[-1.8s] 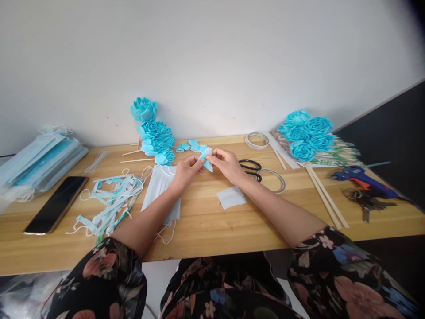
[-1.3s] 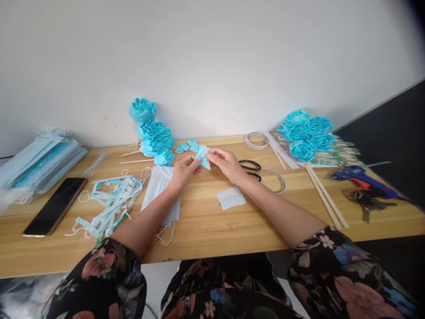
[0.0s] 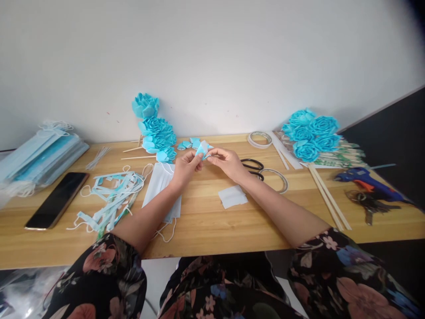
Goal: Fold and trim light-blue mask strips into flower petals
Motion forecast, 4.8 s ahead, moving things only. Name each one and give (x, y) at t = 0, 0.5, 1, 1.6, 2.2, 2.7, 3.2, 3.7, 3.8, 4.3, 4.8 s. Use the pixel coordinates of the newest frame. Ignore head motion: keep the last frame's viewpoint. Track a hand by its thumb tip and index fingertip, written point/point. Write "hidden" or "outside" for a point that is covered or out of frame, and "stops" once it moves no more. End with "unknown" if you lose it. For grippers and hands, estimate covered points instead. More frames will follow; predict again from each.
folded light-blue mask piece: (204, 150) (204, 151) (205, 151) (209, 160) (207, 159) (204, 153) (206, 155) (206, 156) (205, 154) (212, 165) (211, 162)
thin white tape roll: (274, 182) (274, 182) (274, 182) (274, 182) (274, 182) (274, 182) (277, 186) (280, 192) (286, 191) (234, 168) (226, 163)
left hand: (205, 153)/(201, 163) (207, 154)/(202, 163) (208, 156)/(203, 164) (214, 163)/(206, 169) (212, 161)/(204, 168) (206, 156)/(201, 164) (208, 159)/(203, 165) (210, 159)/(204, 165) (210, 158)/(205, 164) (215, 168)/(215, 169) (214, 165)/(206, 171)
right hand: (207, 158)/(207, 158) (207, 158)/(207, 152) (207, 159)/(207, 158) (209, 159)/(209, 158) (210, 156)/(206, 155) (245, 166)/(240, 160) unknown

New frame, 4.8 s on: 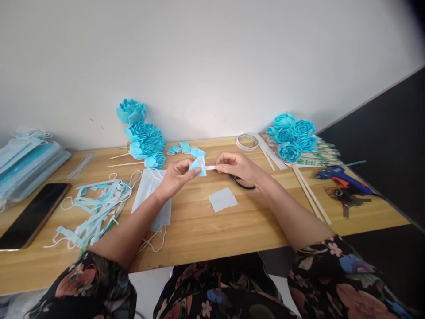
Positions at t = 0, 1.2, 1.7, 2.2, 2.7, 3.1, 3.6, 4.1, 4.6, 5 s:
folded light-blue mask piece: (199, 167) (203, 168) (212, 180) (213, 179) (213, 177) (213, 177) (212, 177) (212, 177) (203, 169) (198, 166)
thin white tape roll: (211, 167) (210, 156) (212, 160) (208, 158) (205, 158) (205, 159) (205, 159) (205, 161) (202, 155) (202, 152)
left hand: (201, 170)/(194, 176) (206, 171)/(201, 177) (213, 181)/(213, 182) (210, 180)/(214, 180) (209, 178)/(211, 179) (208, 178)/(210, 179) (208, 178)/(208, 180) (207, 178)/(207, 180) (201, 172)/(201, 173) (199, 168)/(196, 172)
right hand: (216, 167)/(218, 169) (224, 158)/(218, 154) (215, 165)/(209, 164) (214, 166)/(209, 167) (216, 163)/(216, 157) (220, 163)/(217, 165) (220, 163)/(217, 164) (220, 163)/(216, 165) (224, 159)/(221, 162) (227, 156)/(222, 154)

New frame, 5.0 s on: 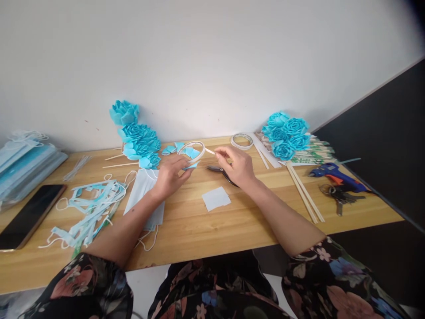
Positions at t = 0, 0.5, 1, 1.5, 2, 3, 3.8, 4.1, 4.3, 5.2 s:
folded light-blue mask piece: (191, 166) (167, 145) (166, 146) (178, 154) (187, 162) (187, 164) (189, 164) (194, 171) (196, 174) (199, 176)
thin white tape roll: (193, 152) (174, 138) (177, 142) (187, 143) (195, 148) (195, 150) (197, 150) (200, 158) (201, 160) (201, 163)
black-handled scissors: (224, 174) (231, 173) (221, 159) (217, 165) (221, 165) (222, 163) (229, 154) (230, 151) (224, 156) (223, 157)
left hand: (192, 168)/(190, 171) (171, 149)/(169, 156) (169, 148)/(169, 154) (181, 157)/(176, 165) (190, 165)/(184, 170) (189, 167)/(184, 172) (191, 168)/(185, 173) (198, 174)/(191, 179) (199, 177)/(195, 181) (201, 179)/(197, 183)
right hand: (219, 155)/(215, 154) (233, 174)/(227, 165) (222, 166)/(216, 150) (228, 152)/(200, 164) (226, 146)/(202, 163) (218, 155)/(201, 162) (227, 155)/(213, 151) (217, 156)/(222, 142) (214, 160)/(216, 147) (215, 159)/(214, 149)

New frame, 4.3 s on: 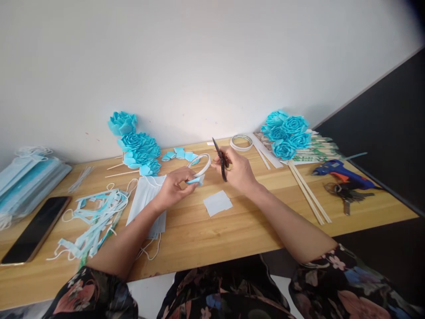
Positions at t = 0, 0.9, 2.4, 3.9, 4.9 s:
folded light-blue mask piece: (195, 180) (198, 182) (197, 181) (187, 170) (186, 169)
thin white tape roll: (199, 166) (200, 168) (198, 169) (195, 156) (193, 154)
black-handled scissors: (221, 161) (220, 162) (219, 166) (222, 172) (221, 171)
left hand: (198, 183)/(194, 187) (200, 185)/(196, 189) (199, 181)/(195, 187) (190, 173)/(186, 179) (190, 172)/(182, 178)
right hand: (212, 164)/(214, 152) (214, 164)/(212, 154) (216, 169)/(209, 157) (224, 154)/(202, 173) (222, 164)/(202, 172)

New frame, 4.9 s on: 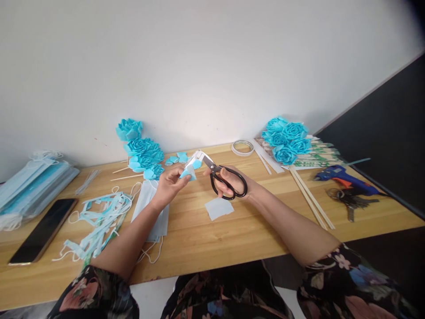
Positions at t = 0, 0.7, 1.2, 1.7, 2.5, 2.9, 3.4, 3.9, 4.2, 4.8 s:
folded light-blue mask piece: (189, 173) (197, 182) (201, 186) (200, 184) (191, 171) (182, 167) (186, 169) (192, 175) stops
thin white tape roll: (195, 159) (200, 167) (200, 171) (203, 171) (195, 165) (187, 157) (193, 159) (195, 167) stops
black-handled scissors: (222, 175) (227, 160) (223, 165) (223, 165) (226, 159) (220, 173) (218, 178) stops
left hand: (192, 176)/(185, 182) (200, 184)/(196, 189) (202, 188)/(200, 192) (202, 187)/(201, 188) (191, 175)/(187, 181) (184, 169)/(181, 176) (188, 172)/(184, 179) (195, 178)/(191, 184) stops
right hand: (223, 168)/(204, 176) (215, 166)/(219, 154) (215, 167)/(215, 157) (215, 169)/(213, 158) (220, 160)/(218, 153) (230, 158)/(205, 169) (223, 161)/(198, 179) (228, 157)/(202, 177) stops

